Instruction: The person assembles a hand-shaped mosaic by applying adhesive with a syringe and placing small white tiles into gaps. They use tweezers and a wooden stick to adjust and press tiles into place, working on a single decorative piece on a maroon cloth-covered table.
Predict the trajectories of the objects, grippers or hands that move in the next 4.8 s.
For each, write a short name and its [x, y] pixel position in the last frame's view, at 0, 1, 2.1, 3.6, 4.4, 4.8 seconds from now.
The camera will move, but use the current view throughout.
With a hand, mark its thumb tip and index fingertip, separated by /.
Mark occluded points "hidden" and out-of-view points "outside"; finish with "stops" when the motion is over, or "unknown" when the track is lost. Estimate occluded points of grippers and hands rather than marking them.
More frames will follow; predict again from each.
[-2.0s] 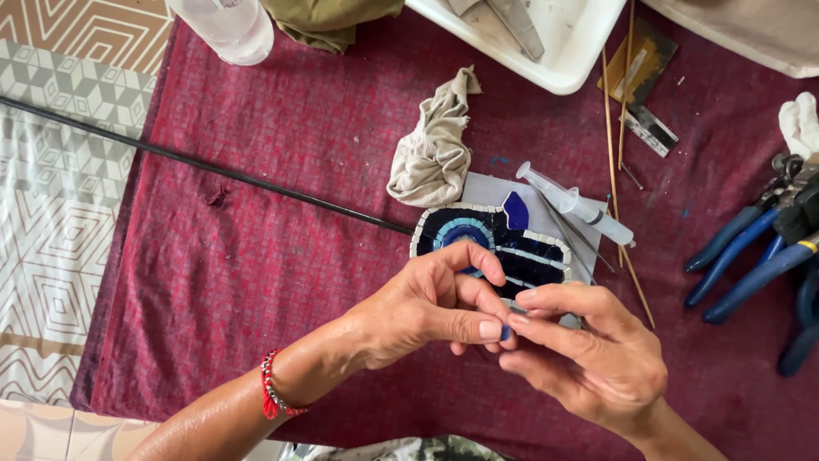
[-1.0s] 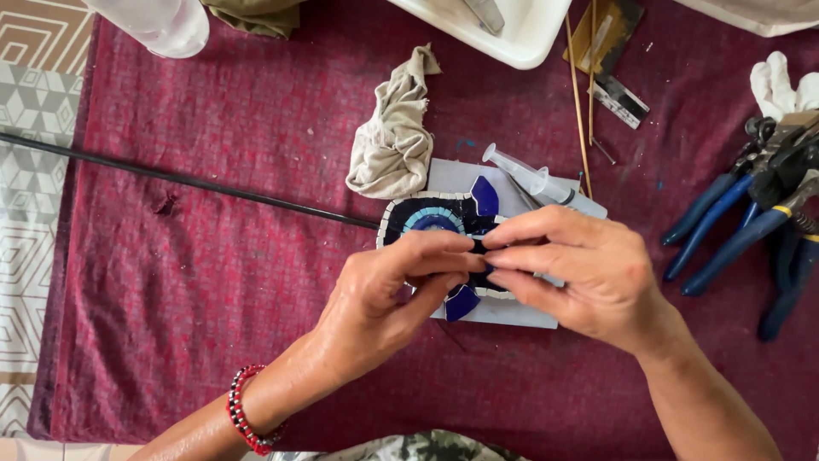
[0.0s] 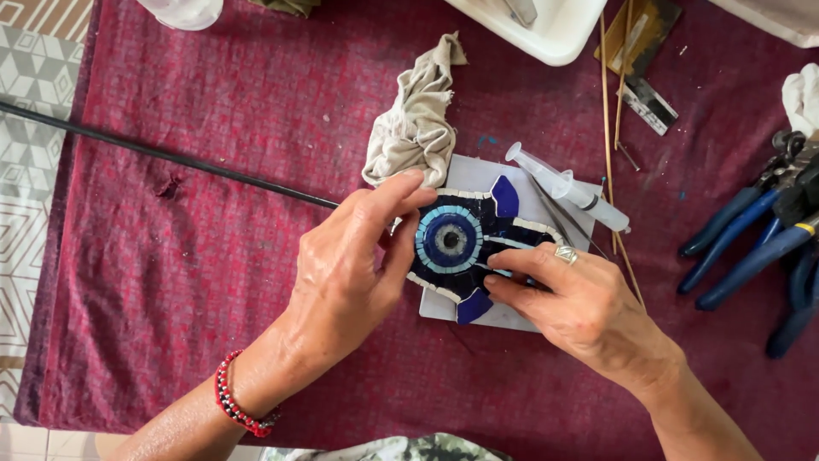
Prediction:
left hand: [411, 217]/[418, 178] [420, 226]/[431, 189] [426, 228]/[440, 198] [447, 301]/[485, 283] [464, 323]/[464, 296] [473, 328]/[467, 288]
right hand: [497, 288]/[496, 280] [496, 287]/[497, 287] [493, 303]/[494, 295] [512, 379]/[496, 376] [506, 320]/[494, 284] [487, 325]/[492, 287]

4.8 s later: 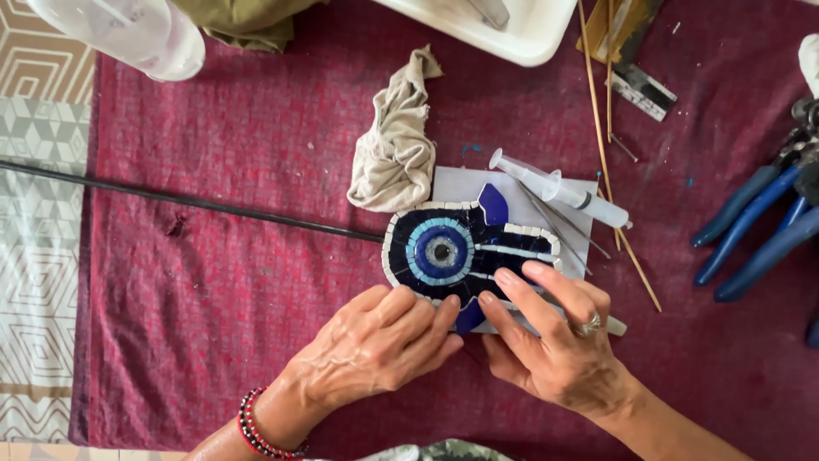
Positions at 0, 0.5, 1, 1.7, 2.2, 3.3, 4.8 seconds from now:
left hand: [467, 339]/[457, 299] [493, 346]/[476, 275] [460, 311]/[448, 303] [482, 317]/[451, 291] [485, 320]/[457, 291] [466, 329]/[450, 316] [461, 307]/[451, 256]
right hand: [483, 335]/[485, 296] [541, 375]/[549, 362] [549, 376]/[538, 352] [526, 375]/[520, 354] [527, 380]/[520, 355] [523, 385]/[520, 357] [488, 369]/[509, 353]

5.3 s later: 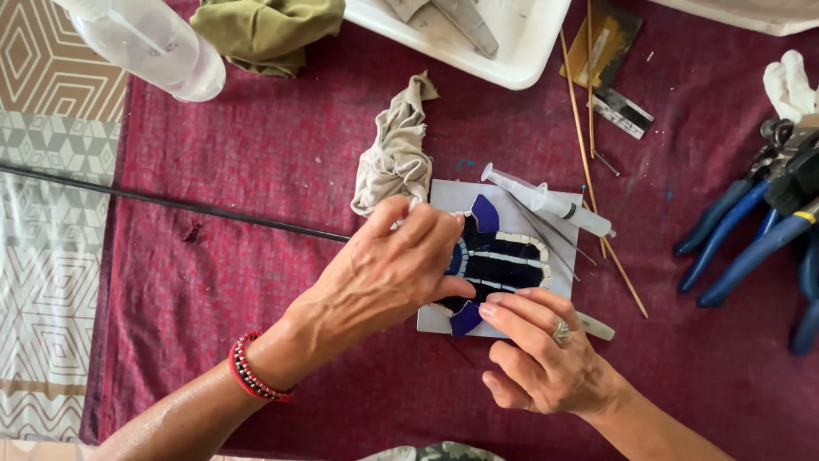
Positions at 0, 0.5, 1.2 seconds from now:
clear plastic syringe: [549, 201] [549, 201] [566, 162]
left hand: [478, 292]/[451, 224] [475, 277]/[455, 225] [468, 196]/[488, 177]
right hand: [488, 379]/[497, 352] [585, 245]/[584, 227] [559, 184]/[563, 128]

